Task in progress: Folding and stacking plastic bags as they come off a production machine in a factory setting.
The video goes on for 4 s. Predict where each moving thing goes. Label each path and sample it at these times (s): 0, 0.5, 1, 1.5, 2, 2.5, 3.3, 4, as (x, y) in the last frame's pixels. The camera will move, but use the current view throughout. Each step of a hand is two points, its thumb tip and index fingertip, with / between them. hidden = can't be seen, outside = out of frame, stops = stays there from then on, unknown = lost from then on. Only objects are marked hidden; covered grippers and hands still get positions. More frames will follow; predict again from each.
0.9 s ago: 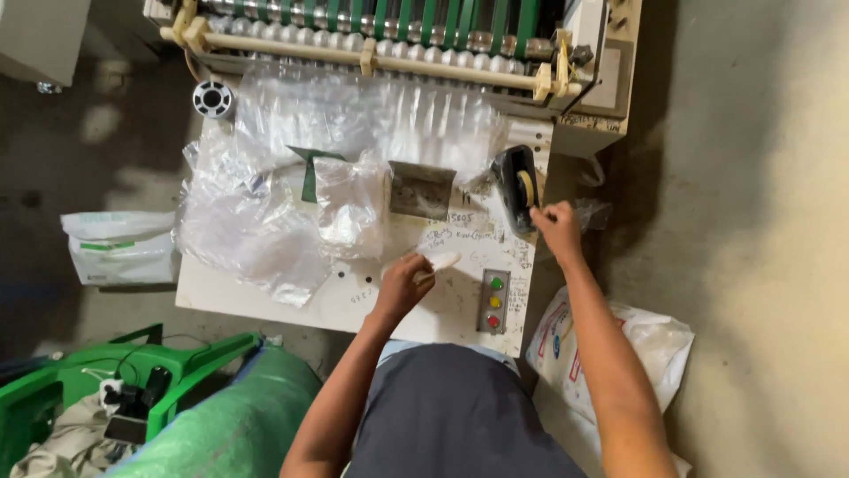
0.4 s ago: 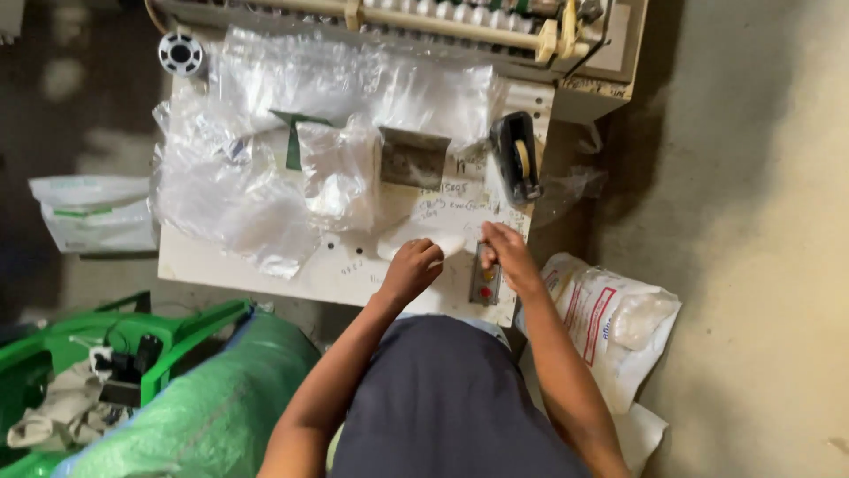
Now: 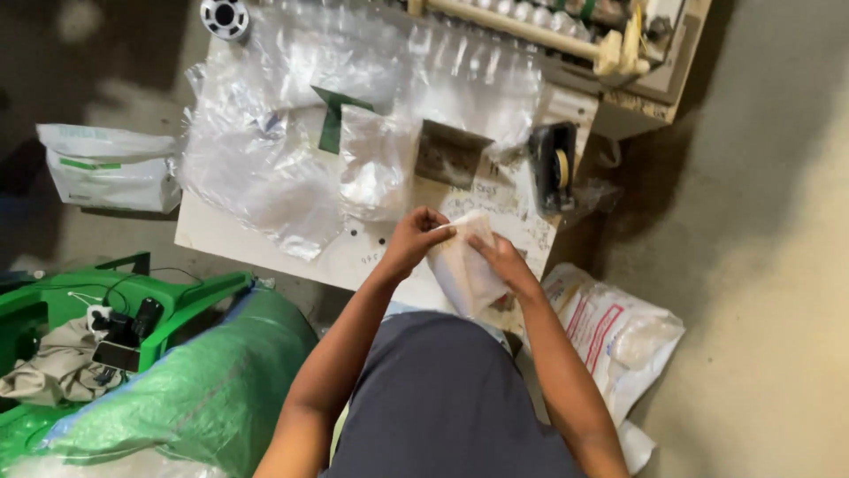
stack of folded plastic bags: (375, 165) (377, 152) (382, 149) (413, 217) (672, 401) (631, 404) (610, 373) (634, 385)
left hand: (454, 226)/(445, 218) (376, 153)/(353, 132) (378, 150)/(362, 142) (435, 255)/(427, 228) (602, 372)/(602, 365) (618, 420)/(619, 412) (594, 420)/(589, 421) (621, 322)/(607, 323)
right hand: (467, 232)/(479, 237) (356, 151)/(404, 155) (364, 142)/(401, 150) (438, 234)/(453, 230) (609, 357)/(606, 347) (652, 404)/(647, 399) (619, 370)/(633, 363) (651, 380)/(670, 387)

